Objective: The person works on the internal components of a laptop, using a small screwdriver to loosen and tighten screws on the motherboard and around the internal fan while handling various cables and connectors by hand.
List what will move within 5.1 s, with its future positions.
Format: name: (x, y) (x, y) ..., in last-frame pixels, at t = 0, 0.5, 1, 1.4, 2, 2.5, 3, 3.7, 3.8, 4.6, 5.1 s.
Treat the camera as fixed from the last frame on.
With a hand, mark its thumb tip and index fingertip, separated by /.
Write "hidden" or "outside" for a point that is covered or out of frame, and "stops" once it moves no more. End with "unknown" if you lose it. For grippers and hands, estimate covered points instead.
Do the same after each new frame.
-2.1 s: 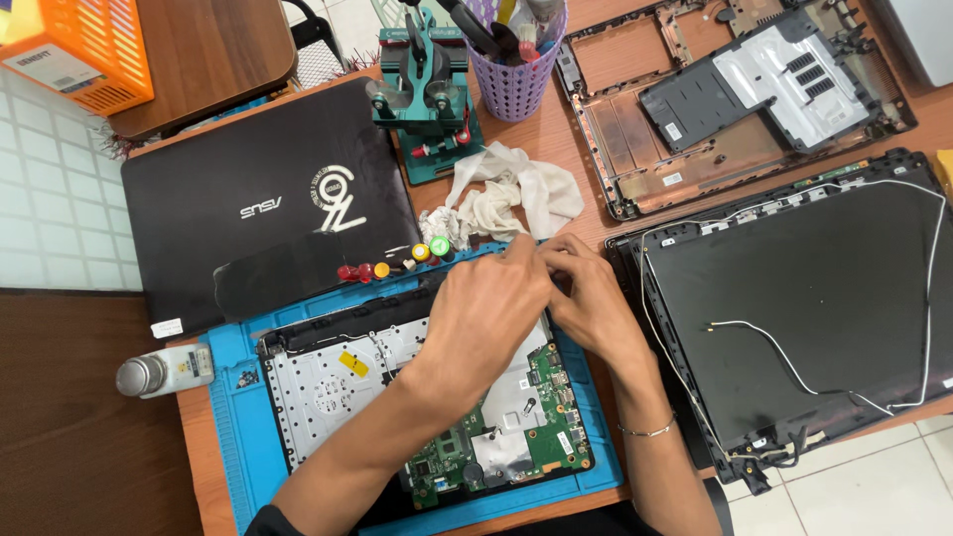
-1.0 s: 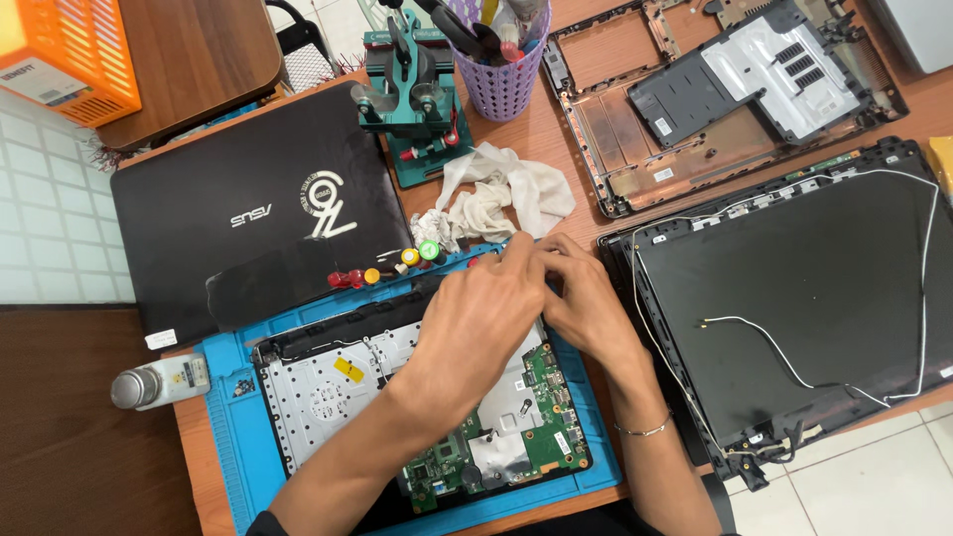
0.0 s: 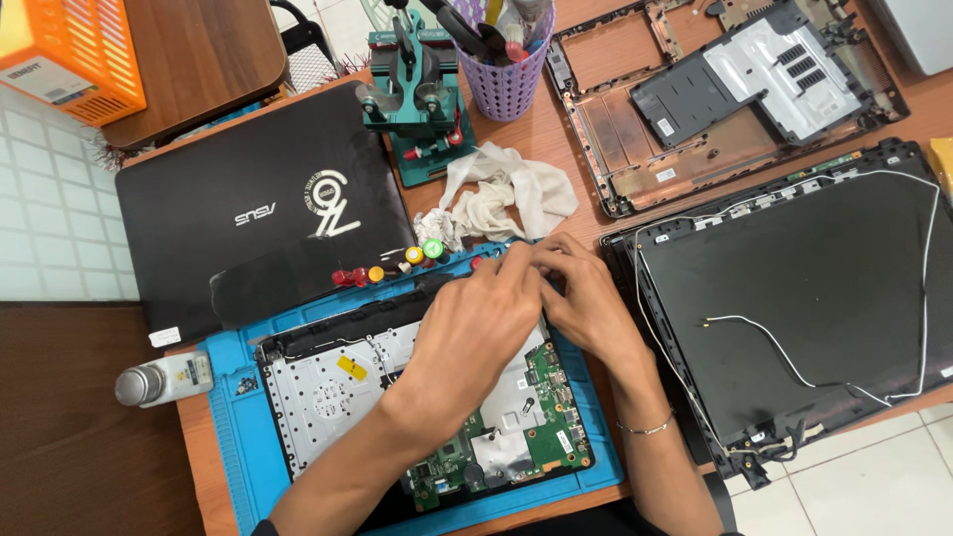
left hand: (498, 308)/(510, 285) (491, 289)/(500, 270) (504, 301)/(516, 272) (511, 305)/(524, 281) (501, 299)/(507, 288) (502, 312)/(514, 289) (504, 309)/(510, 305) (491, 301)/(506, 273) (499, 311)/(516, 282) (493, 317)/(510, 288) (488, 316)/(510, 282)

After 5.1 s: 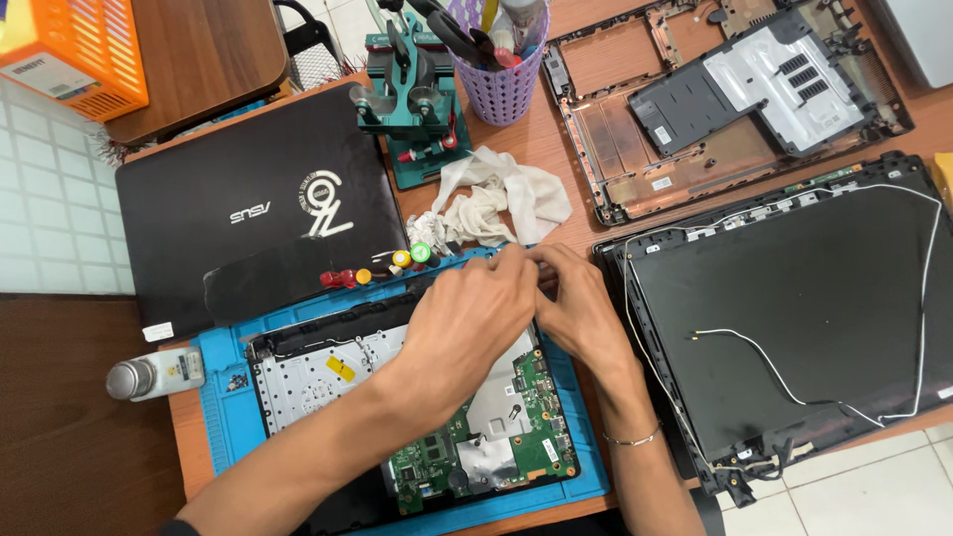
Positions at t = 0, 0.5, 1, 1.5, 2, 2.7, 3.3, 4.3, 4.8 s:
left hand: (478, 318)/(500, 285) (502, 306)/(504, 296) (489, 313)/(508, 283) (478, 324)/(506, 283) (466, 324)/(491, 287) (498, 313)/(509, 291) (501, 305)/(510, 288) (490, 322)/(503, 292) (460, 320)/(472, 299)

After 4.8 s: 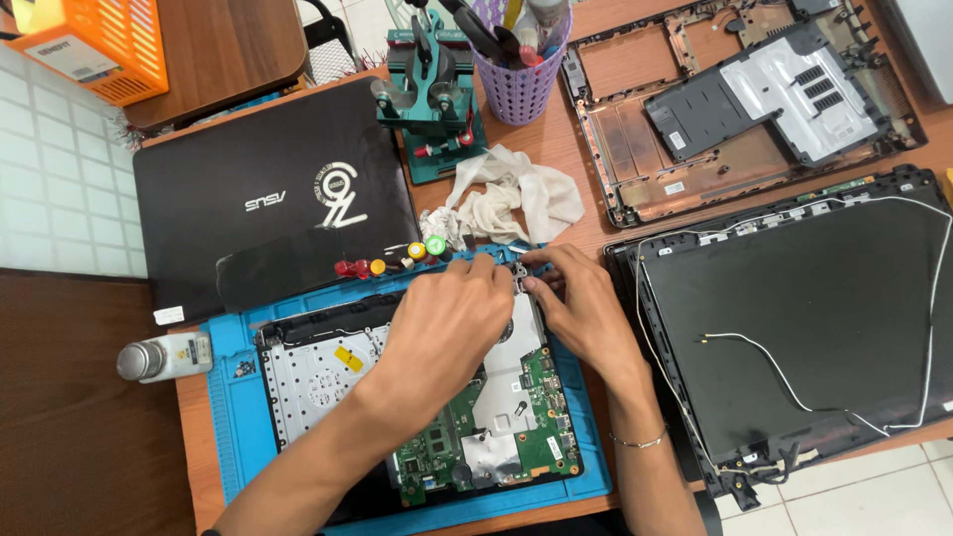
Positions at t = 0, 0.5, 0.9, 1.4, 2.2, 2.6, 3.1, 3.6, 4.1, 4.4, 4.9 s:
left hand: (472, 313)/(484, 292) (494, 305)/(474, 305) (492, 306)/(470, 309) (460, 325)/(490, 292) (503, 305)/(515, 286) (498, 310)/(521, 287) (505, 297)/(515, 279) (494, 297)/(506, 277) (495, 303)/(510, 284) (503, 299)/(511, 282) (488, 301)/(500, 277)

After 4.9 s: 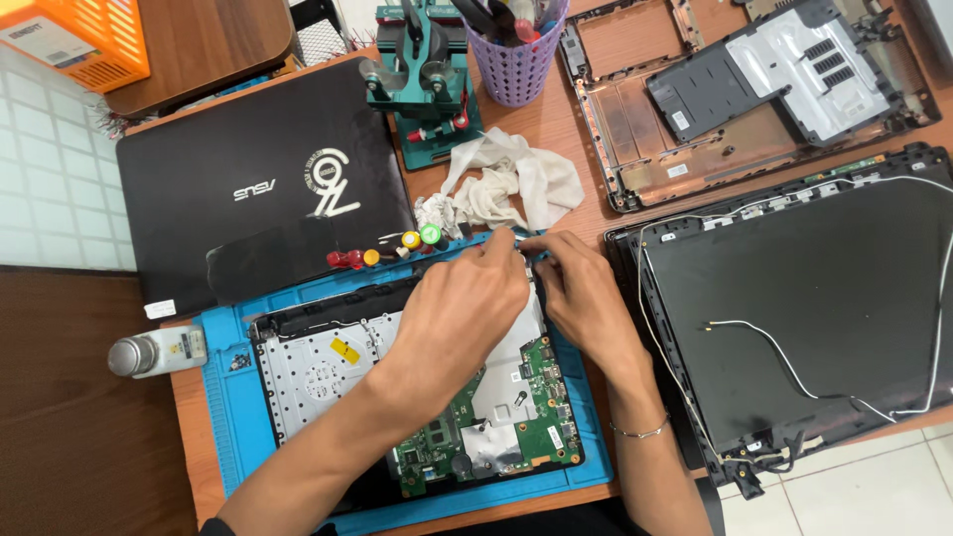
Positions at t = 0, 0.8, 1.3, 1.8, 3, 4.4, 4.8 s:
left hand: (484, 288)/(496, 263) (498, 295)/(516, 270) (500, 302)/(514, 262) (513, 292)/(527, 260) (507, 288)/(510, 281) (498, 296)/(503, 293) (504, 290)/(510, 284)

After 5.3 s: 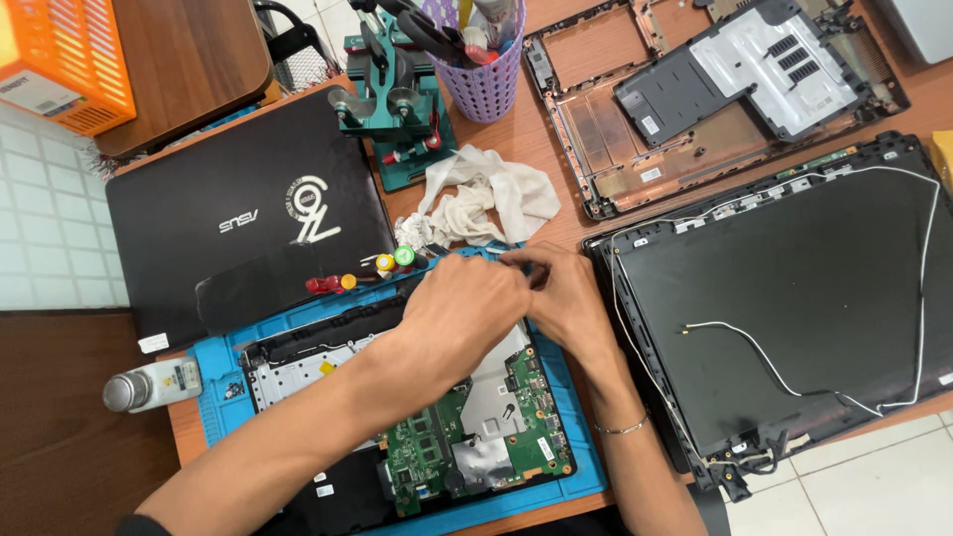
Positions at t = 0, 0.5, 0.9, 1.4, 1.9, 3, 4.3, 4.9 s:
left hand: (486, 309)/(491, 304) (468, 316)/(477, 307) (487, 310)/(492, 307) (483, 314)/(498, 304) (487, 311)/(496, 305) (477, 313)/(493, 287) (477, 314)/(495, 292) (482, 302)/(487, 284)

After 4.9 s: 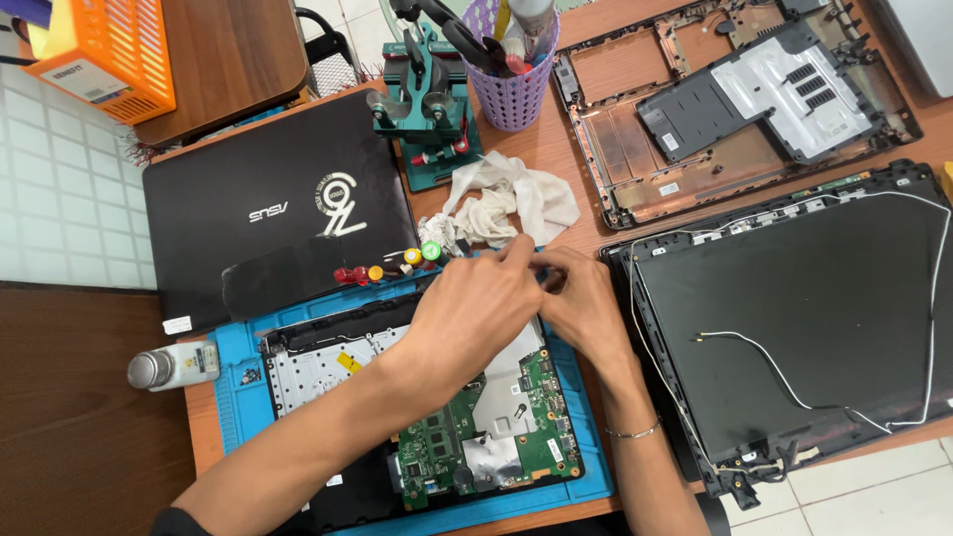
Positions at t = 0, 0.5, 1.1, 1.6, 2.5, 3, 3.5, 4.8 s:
small lime-green screwdriver: hidden hidden hidden hidden (328, 402) (263, 453) (252, 446) (248, 430)
left hand: (501, 298)/(507, 280) (490, 295)/(493, 281) (480, 313)/(498, 278) (463, 308)/(478, 283) (323, 414)/(316, 399) (263, 463)/(259, 446) (253, 457)/(247, 442) (250, 440)/(242, 429)
right hand: (529, 284)/(531, 256) (525, 284)/(529, 257) (526, 278)/(529, 258) (532, 270)/(530, 257) (443, 345)/(443, 327) (346, 415)/(336, 391) (306, 424)/(286, 402) (291, 429)/(277, 384)

